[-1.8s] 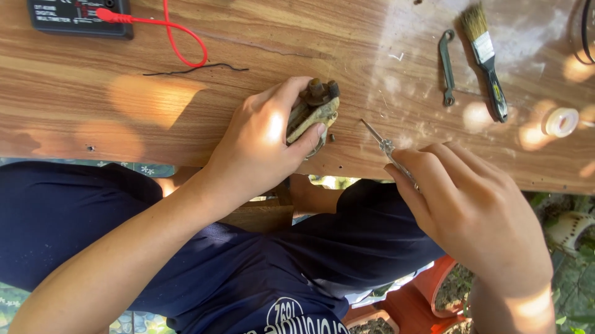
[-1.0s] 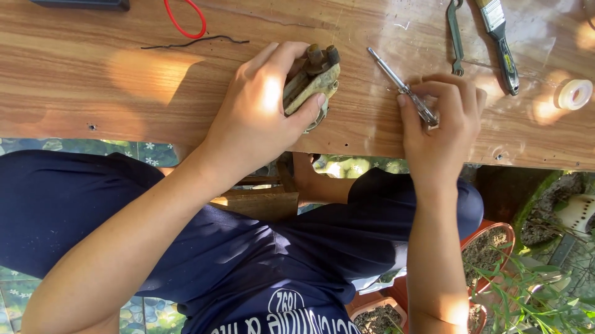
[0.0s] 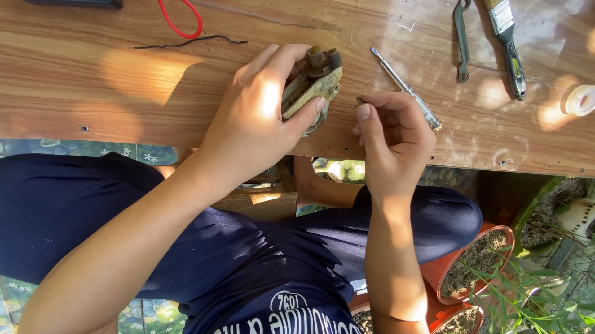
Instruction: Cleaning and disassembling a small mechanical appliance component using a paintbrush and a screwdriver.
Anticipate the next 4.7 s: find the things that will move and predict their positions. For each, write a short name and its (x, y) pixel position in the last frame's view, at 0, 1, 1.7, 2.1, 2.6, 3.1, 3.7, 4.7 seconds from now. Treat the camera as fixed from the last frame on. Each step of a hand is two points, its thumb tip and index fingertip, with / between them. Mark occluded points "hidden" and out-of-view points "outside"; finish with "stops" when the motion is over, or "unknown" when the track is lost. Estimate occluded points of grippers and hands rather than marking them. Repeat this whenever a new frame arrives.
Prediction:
clear-handled tester screwdriver: (406, 88) (406, 88) (406, 88) (406, 88) (406, 88) (406, 88) (406, 88) (476, 101)
small dark screw: (360, 100) (335, 90) (335, 88) (335, 87) (335, 85) (335, 84) (332, 85) (333, 90)
right hand: (362, 108)/(366, 103) (340, 97)/(343, 91) (341, 93)/(343, 87) (337, 95)/(342, 82) (335, 94)/(341, 81) (343, 89)/(343, 74) (345, 91)/(343, 73) (512, 123)/(515, 103)

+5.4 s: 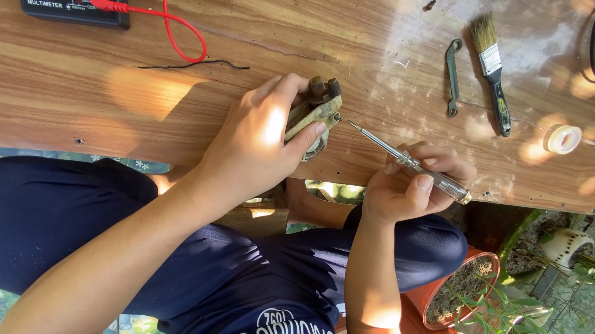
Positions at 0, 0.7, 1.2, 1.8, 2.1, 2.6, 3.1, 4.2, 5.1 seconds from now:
clear-handled tester screwdriver: (407, 161) (401, 157) (396, 162) (398, 159) (402, 155) (391, 161) (410, 157) (413, 136) (553, 206)
dirty beige plastic gearbox housing: (318, 115) (317, 114) (313, 114) (311, 113) (310, 115) (305, 117) (306, 117) (325, 153) (349, 137)
small dark screw: (337, 117) (335, 117) (332, 117) (332, 115) (330, 118) (322, 121) (325, 114) (316, 143) (332, 138)
left hand: (317, 126)/(308, 93) (318, 126)/(311, 93) (316, 125)/(310, 93) (316, 124)/(306, 94) (316, 122)/(308, 89) (310, 122)/(307, 73) (313, 109)/(301, 70) (305, 181)/(299, 123) (337, 177)/(302, 94)
right hand: (430, 174)/(435, 167) (424, 170)/(429, 164) (413, 178)/(423, 168) (418, 175)/(427, 164) (413, 163)/(432, 155) (390, 174)/(412, 158) (414, 169)/(441, 161) (389, 171)/(402, 142) (431, 219)/(508, 213)

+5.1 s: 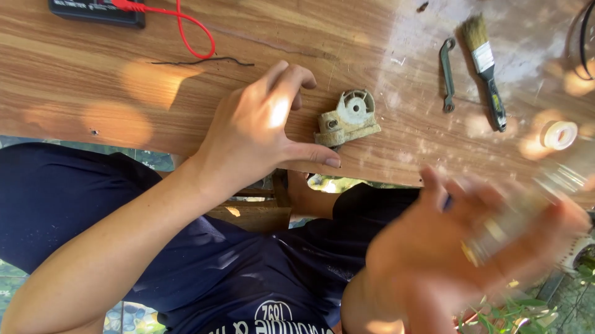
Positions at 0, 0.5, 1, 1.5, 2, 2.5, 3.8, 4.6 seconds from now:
clear-handled tester screwdriver: (549, 190) (554, 326) (555, 248) (471, 123) (447, 140) (415, 142) (388, 130) (396, 125)
left hand: (341, 166)/(308, 85) (343, 161)/(312, 82) (341, 155)/(319, 82) (321, 114)/(340, 107) (333, 128)/(339, 122) (329, 124)/(333, 123) (335, 129)/(340, 127) (332, 127)/(339, 125)
right hand: (432, 207)/(505, 197) (501, 264)/(542, 261) (525, 208)/(516, 193) (508, 135)/(507, 112) (488, 147)/(495, 136) (446, 153)/(460, 138) (394, 140)/(410, 119) (394, 134)/(440, 104)

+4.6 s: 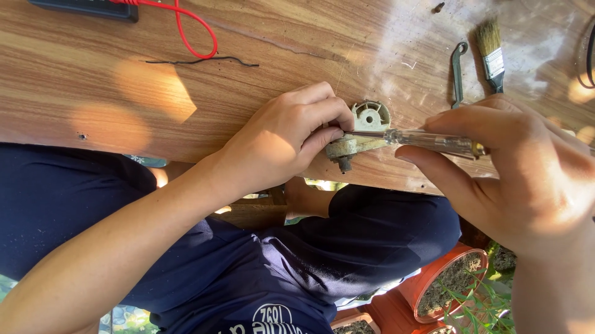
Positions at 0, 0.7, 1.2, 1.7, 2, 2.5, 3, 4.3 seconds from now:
clear-handled tester screwdriver: (405, 137) (398, 130) (394, 128) (392, 141) (392, 147) (391, 140) (408, 142) (425, 168)
dirty beige plastic gearbox housing: (360, 134) (356, 132) (358, 131) (357, 133) (359, 131) (359, 134) (361, 137) (356, 120)
left hand: (336, 134)/(344, 133) (337, 133)/(346, 135) (336, 132)/(344, 132) (326, 136)/(338, 128) (331, 134)/(339, 131) (340, 146)/(337, 135) (346, 172)/(347, 138) (341, 162)/(346, 112)
right hand: (402, 146)/(455, 119) (391, 134)/(428, 102) (392, 138)/(427, 110) (390, 150)/(423, 130) (387, 164)/(414, 145) (400, 157)/(419, 146) (414, 151)/(440, 136) (450, 181)/(486, 176)

